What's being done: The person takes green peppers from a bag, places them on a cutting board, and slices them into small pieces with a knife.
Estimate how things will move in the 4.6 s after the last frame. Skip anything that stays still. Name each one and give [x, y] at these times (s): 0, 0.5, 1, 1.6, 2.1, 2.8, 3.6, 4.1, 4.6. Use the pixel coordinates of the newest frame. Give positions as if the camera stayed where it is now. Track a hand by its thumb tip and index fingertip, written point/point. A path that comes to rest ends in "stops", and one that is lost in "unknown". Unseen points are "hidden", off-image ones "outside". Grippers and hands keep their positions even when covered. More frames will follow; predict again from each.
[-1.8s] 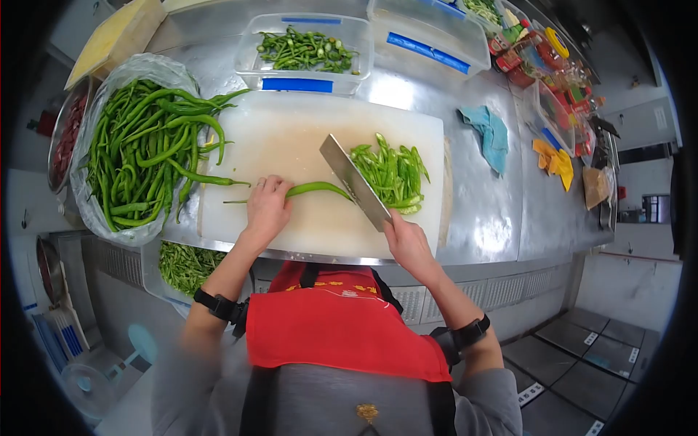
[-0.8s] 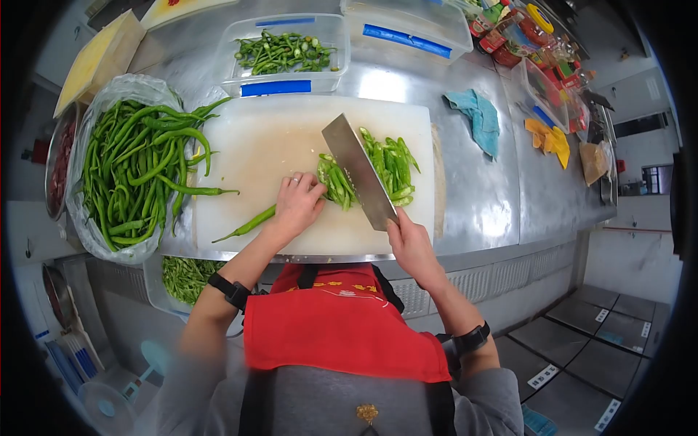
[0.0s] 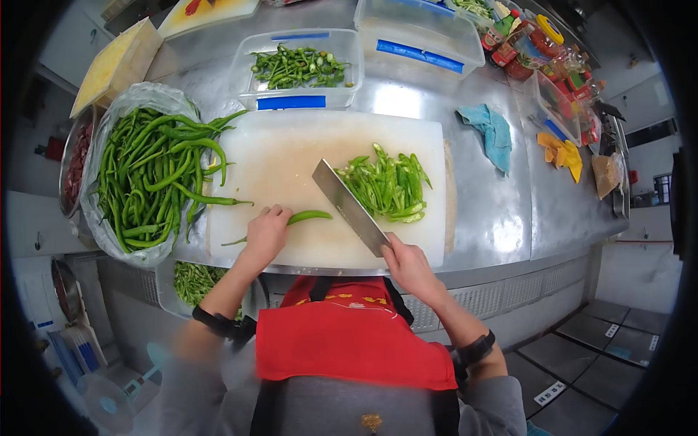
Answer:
steel cleaver: [350, 207] [341, 213] [342, 212] [334, 215] [330, 213] [317, 223] [325, 206] [323, 221] [314, 215]
long green pepper: [287, 220] [311, 212] [311, 214] [305, 214] [302, 216] [293, 221] [302, 221] stops
left hand: [286, 225]/[291, 215] [316, 219]/[317, 213] [314, 222]/[315, 218] [314, 224]/[314, 221] [301, 219]/[304, 214] [291, 230]/[291, 226] [294, 229]/[295, 220] [302, 227]/[302, 223] [299, 234]/[300, 230]
right hand: [385, 248]/[385, 240] [382, 252]/[378, 237] [381, 250]/[379, 238] [376, 252]/[376, 243] [370, 249]/[370, 240] [364, 256]/[361, 244] [364, 244]/[363, 232] [372, 253]/[369, 242] [360, 249]/[358, 235]

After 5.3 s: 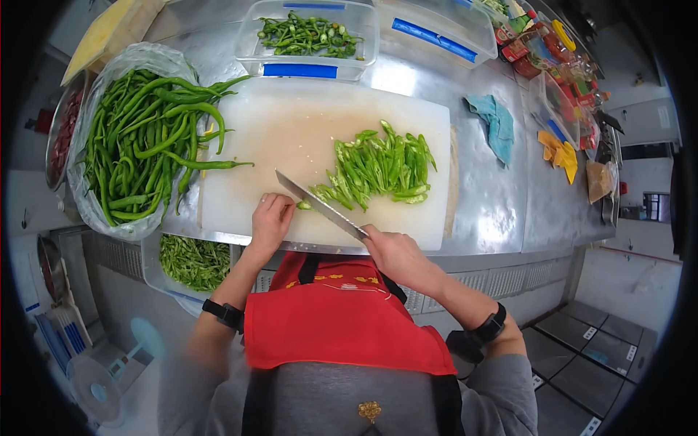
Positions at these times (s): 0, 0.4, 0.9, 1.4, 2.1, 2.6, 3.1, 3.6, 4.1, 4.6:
steel cleaver: [320, 206] [315, 207] [343, 179] [346, 177] [348, 176] [344, 186] [339, 184] [328, 185] [337, 185] [331, 180]
long green pepper: [168, 143] [168, 143] [168, 143] [151, 126] [282, 167] [286, 178] [286, 177] [283, 179] [293, 187] [290, 187]
left hand: [290, 206]/[290, 203] [289, 213]/[288, 209] [223, 74]/[218, 65] [142, 140]/[149, 119] [306, 190]/[311, 179] [312, 186]/[310, 183] [305, 187]/[304, 183] stops
right hand: [367, 243]/[366, 230] [362, 245]/[362, 234] [378, 223]/[380, 211] [381, 221]/[383, 212] [381, 220]/[383, 210] [378, 231]/[379, 222] [373, 234]/[374, 223] [359, 233]/[362, 221] [375, 229]/[374, 213] [370, 227]/[368, 213]

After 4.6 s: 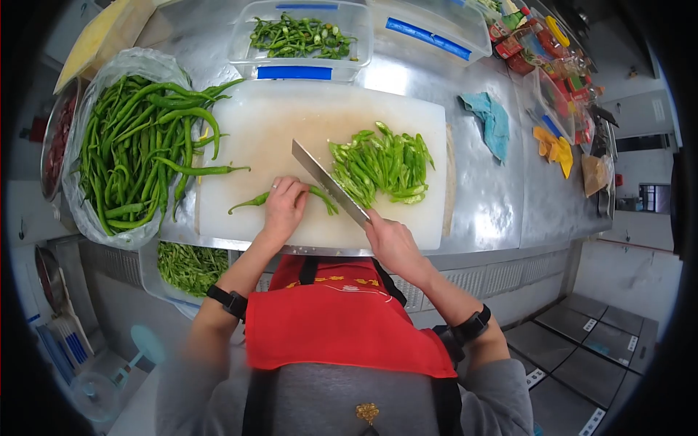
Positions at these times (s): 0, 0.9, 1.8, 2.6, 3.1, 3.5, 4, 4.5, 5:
steel cleaver: [329, 183] [341, 172] [328, 184] [324, 197] [312, 186] [311, 183] [318, 187] [309, 182] [342, 172]
long green pepper: [288, 191] [284, 190] [302, 194] [301, 193] [298, 192] [296, 189] [296, 186] [292, 183] hidden
left hand: [305, 194]/[304, 190] [282, 197]/[283, 191] [302, 202]/[304, 199] [293, 193]/[293, 190] [289, 195]/[291, 191] [286, 193]/[287, 190] [286, 189]/[286, 186] [285, 188]/[284, 185] [261, 59]/[255, 46]
right hand: [369, 229]/[368, 215] [377, 218]/[376, 205] [367, 225]/[365, 215] [371, 237]/[369, 224] [357, 225]/[354, 212] [355, 224]/[353, 210] [362, 230]/[362, 220] [347, 224]/[349, 214] [374, 219]/[377, 206]

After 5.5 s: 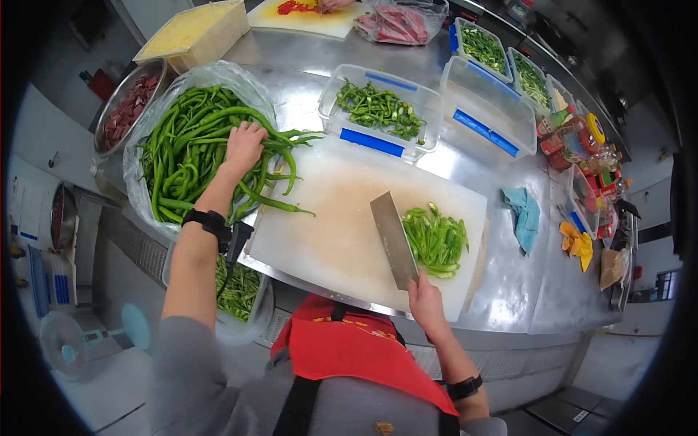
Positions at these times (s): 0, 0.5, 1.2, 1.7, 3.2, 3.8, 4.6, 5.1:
steel cleaver: [394, 240] [396, 240] [402, 243] [395, 251] [382, 244] [401, 243] [397, 257] [387, 252]
long green pepper: [246, 135] [257, 115] [350, 247] [351, 238] [339, 238] [351, 242] [355, 246] [351, 249]
left hand: [257, 147]/[266, 133] [252, 129]/[265, 109] [340, 249]/[353, 245] [365, 248]/[368, 242] [358, 245]/[359, 243] [355, 246]/[359, 241] [364, 254]/[365, 249] [362, 258]/[364, 254]
right hand: [411, 283]/[417, 272] [412, 282]/[417, 275] [425, 282]/[427, 273] [421, 292]/[421, 280] [408, 287]/[409, 278] [420, 288]/[421, 279] [420, 297]/[421, 289] [409, 293]/[410, 286]

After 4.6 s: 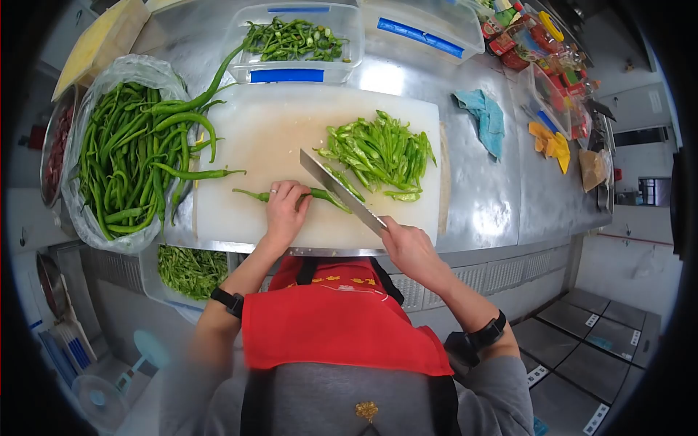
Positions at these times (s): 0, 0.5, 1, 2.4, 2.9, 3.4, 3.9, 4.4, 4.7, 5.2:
steel cleaver: [341, 192] [330, 190] [336, 197] [327, 202] [315, 198] [326, 194] [320, 200] [315, 207] [312, 200] [318, 199]
long green pepper: [294, 193] [291, 197] [299, 193] [301, 199] [297, 201] [307, 202] [305, 207] [300, 209] [297, 211] [294, 207]
left hand: [308, 198]/[306, 192] [307, 203]/[307, 199] [297, 197]/[298, 192] [304, 210]/[304, 205] [301, 214]/[302, 209] [299, 207]/[299, 198] [297, 214]/[297, 209] [293, 219]/[293, 216] [291, 221]/[291, 219] [281, 214]/[281, 209]
right hand: [381, 232]/[380, 222] [368, 230]/[367, 221] [382, 236]/[378, 224] [374, 242]/[371, 230] [359, 235]/[356, 223] [370, 232]/[367, 218] [366, 237]/[362, 224] [361, 244]/[358, 231] [356, 238]/[354, 226] [362, 239]/[359, 225]

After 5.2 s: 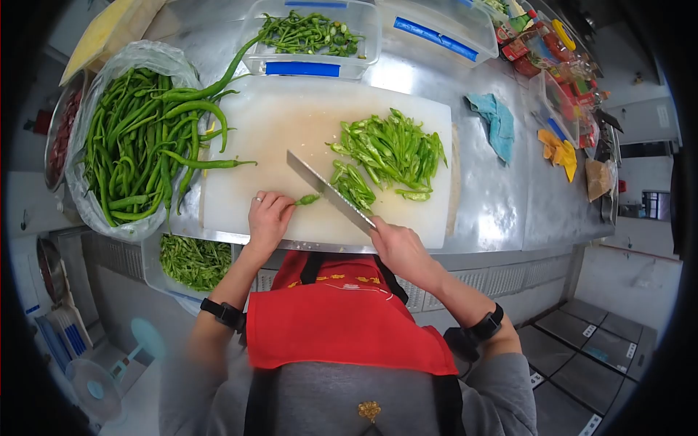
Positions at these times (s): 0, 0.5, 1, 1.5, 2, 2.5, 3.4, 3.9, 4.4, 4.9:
steel cleaver: [330, 193] [318, 191] [356, 173] [359, 171] [359, 172] [348, 203] [339, 197] [341, 189] [349, 201] [340, 197]
long green pepper: [219, 85] [219, 85] [226, 74] [270, 146] [291, 182] [284, 186] [277, 189] [274, 187] [293, 202] [286, 208]
left hand: [291, 207]/[291, 202] [294, 208]/[292, 206] [232, 74]/[226, 59] [255, 152]/[277, 141] [320, 208]/[321, 202] [322, 208]/[322, 202] [317, 205]/[316, 202] [276, 195]/[276, 188] [297, 207]/[298, 201] [300, 208]/[302, 202]
right hand: [373, 235]/[370, 222] [365, 227]/[363, 216] [388, 222]/[390, 211] [391, 217]/[395, 207] [394, 220]/[395, 210] [389, 242]/[386, 229] [379, 240]/[379, 229] [378, 233]/[377, 219] [390, 247]/[388, 231] [381, 238]/[378, 222]

